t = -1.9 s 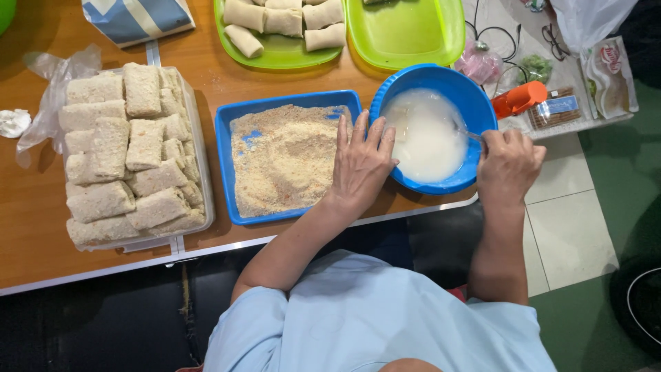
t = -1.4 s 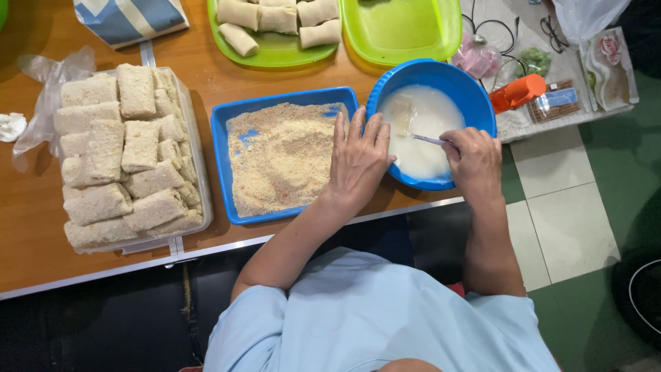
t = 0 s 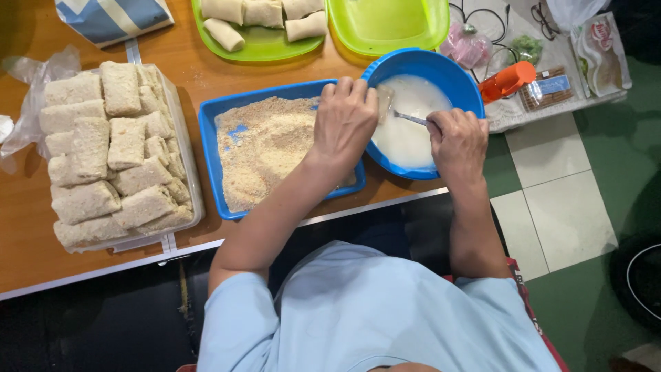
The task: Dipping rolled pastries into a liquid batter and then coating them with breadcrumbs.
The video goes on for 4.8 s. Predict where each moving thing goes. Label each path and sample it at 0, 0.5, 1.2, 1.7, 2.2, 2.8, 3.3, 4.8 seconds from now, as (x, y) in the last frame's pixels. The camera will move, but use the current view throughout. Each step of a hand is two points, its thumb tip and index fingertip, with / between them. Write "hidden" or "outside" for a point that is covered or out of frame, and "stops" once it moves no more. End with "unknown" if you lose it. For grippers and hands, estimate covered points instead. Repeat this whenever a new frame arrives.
metal spoon: (411, 118) (415, 114) (428, 126) (446, 121) (426, 146) (432, 137) (420, 139) (430, 153)
rolled pastry: (383, 103) hidden hidden (388, 134) (397, 143) (399, 143) (391, 135) (401, 157)
left hand: (365, 107)/(365, 101) (390, 81)/(385, 83) (394, 109)/(390, 109) (384, 95)/(382, 96) (387, 119)/(383, 121) (391, 118)/(388, 120) (389, 101)/(386, 103) (399, 139)/(397, 140)
right hand: (428, 125)/(431, 121) (431, 122)/(433, 118) (448, 134)/(450, 130) (465, 129)/(463, 127) (442, 150)/(443, 144) (449, 143)/(451, 137) (435, 145)/(435, 141) (448, 156)/(449, 151)

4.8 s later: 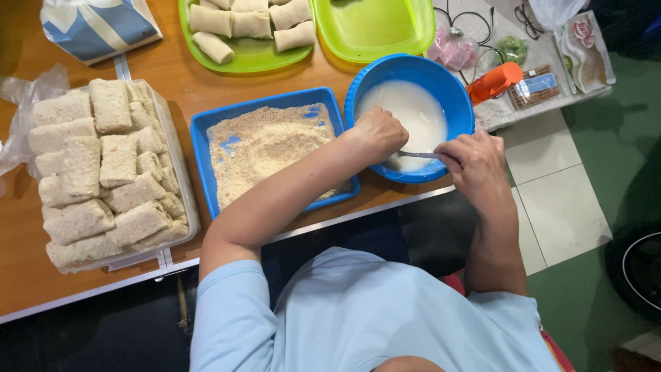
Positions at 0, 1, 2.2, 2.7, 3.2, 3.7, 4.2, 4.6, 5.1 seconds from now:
metal spoon: (419, 155) (424, 157) (438, 159) (439, 159) (441, 156) (439, 152) (439, 160) (447, 161) (440, 135)
rolled pastry: (391, 159) (395, 162) (403, 164) (409, 166) (413, 162) (412, 169) (410, 169) (411, 165) (423, 136)
left hand: (389, 141)/(387, 143) (392, 158)/(388, 148) (394, 169)/(392, 156) (397, 166)/(405, 157) (402, 166)/(409, 155) (404, 166)/(411, 160) (404, 172)/(407, 164) (404, 168)/(409, 159) (420, 136)/(414, 128)
right hand: (437, 157)/(438, 153) (446, 158)/(444, 150) (465, 154)/(459, 149) (466, 154)/(460, 148) (468, 149)/(460, 147) (468, 147)/(459, 143) (464, 155)/(462, 152) (478, 154)/(470, 150) (448, 137)/(448, 131)

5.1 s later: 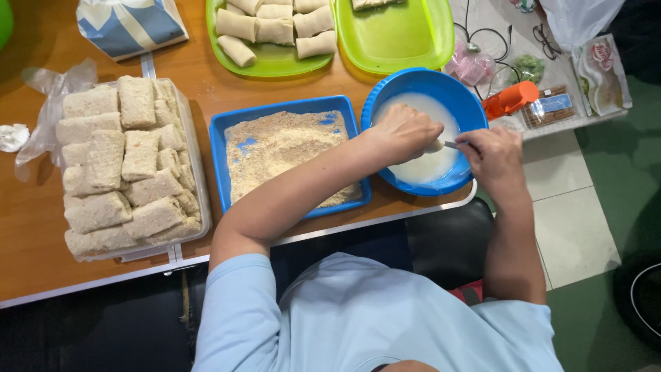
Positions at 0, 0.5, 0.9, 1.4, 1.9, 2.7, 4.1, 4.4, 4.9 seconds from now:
metal spoon: (450, 145) (460, 156) hidden hidden hidden (442, 154) stops
rolled pastry: (434, 145) (440, 141) (444, 134) (441, 133) (449, 132) (446, 118) (444, 127) (390, 127) (285, 168)
left hand: (431, 145)/(425, 137) (436, 148)/(434, 133) (452, 139)/(442, 121) (444, 142)/(441, 113) (444, 127)/(448, 100) (440, 114)/(442, 103) (439, 117)/(445, 107) (385, 120)/(386, 104) (290, 168)/(288, 154)
right hand: (458, 147)/(458, 141) (471, 124)/(470, 115) (453, 136)/(444, 125) (450, 135)/(445, 123) (462, 127)/(458, 118) (455, 119)/(455, 107) (450, 132)/(453, 114) (396, 135)/(402, 112) (297, 166)/(294, 154)

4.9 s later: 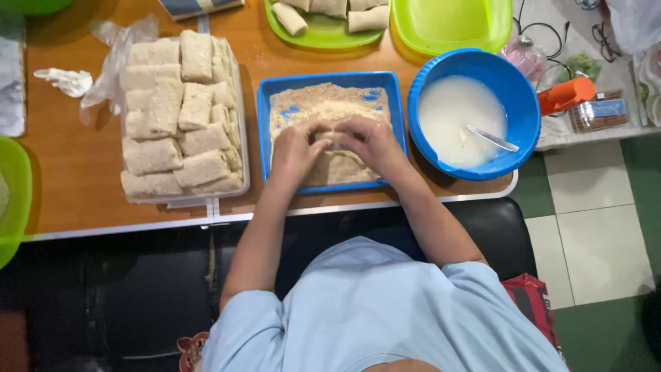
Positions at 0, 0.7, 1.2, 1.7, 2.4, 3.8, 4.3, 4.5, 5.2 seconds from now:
left hand: (330, 144)/(329, 129) (320, 174)/(297, 133) (298, 162)/(297, 149) (320, 132)/(322, 105) (302, 146)/(300, 112) (316, 149)/(314, 122) (315, 156)/(313, 120) (326, 186)/(306, 130) (294, 155)/(299, 143)
right hand: (338, 142)/(336, 129) (353, 176)/(372, 131) (367, 158)/(364, 142) (339, 129)/(336, 115) (338, 137)/(341, 109) (327, 168)/(325, 134) (327, 171)/(324, 133) (342, 180)/(358, 122) (364, 142)/(365, 137)

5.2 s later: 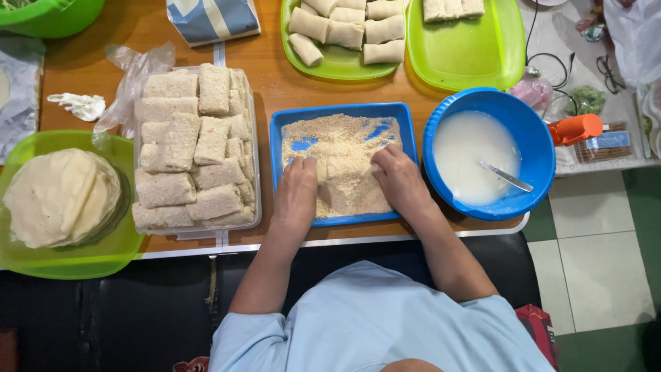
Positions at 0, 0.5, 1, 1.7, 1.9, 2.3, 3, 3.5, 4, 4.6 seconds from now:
left hand: (305, 180)/(310, 167) (325, 184)/(330, 156) (330, 188)/(332, 159) (314, 184)/(317, 167) (312, 176)/(315, 162) (326, 173)/(333, 145) (323, 186)/(326, 158) (339, 207)/(317, 161) (306, 183)/(310, 171) (322, 180)/(327, 151)
right hand: (374, 168)/(375, 163) (348, 189)/(348, 159) (343, 198)/(348, 159) (375, 182)/(373, 169) (376, 167)/(375, 162) (352, 170)/(348, 148) (341, 192)/(338, 162) (353, 202)/(363, 151) (376, 175)/(377, 170) (343, 181)/(339, 153)

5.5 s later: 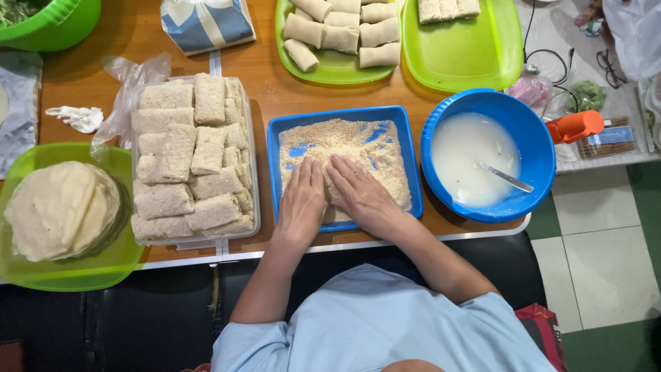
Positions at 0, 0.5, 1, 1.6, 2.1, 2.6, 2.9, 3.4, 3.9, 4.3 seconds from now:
rolled pastry: (342, 171) (342, 171) (340, 172) (343, 175) (349, 167) (353, 178) (354, 180) (356, 179) (350, 179) (348, 170)
left hand: (322, 199)/(314, 160) (331, 205)/(317, 153) (336, 185)/(324, 151) (340, 189)/(332, 165) (342, 189)/(338, 153) (333, 184)/(338, 175) (334, 183)/(339, 170) (332, 185)/(337, 173) (344, 190)/(330, 164) (345, 194)/(330, 159)
right hand: (334, 203)/(330, 167) (356, 203)/(357, 157) (350, 177)/(350, 157) (345, 198)/(344, 157) (355, 177)/(354, 151) (358, 204)/(360, 166) (362, 203)/(356, 168) (375, 170)/(371, 164) (353, 203)/(351, 157) (351, 186)/(353, 143)

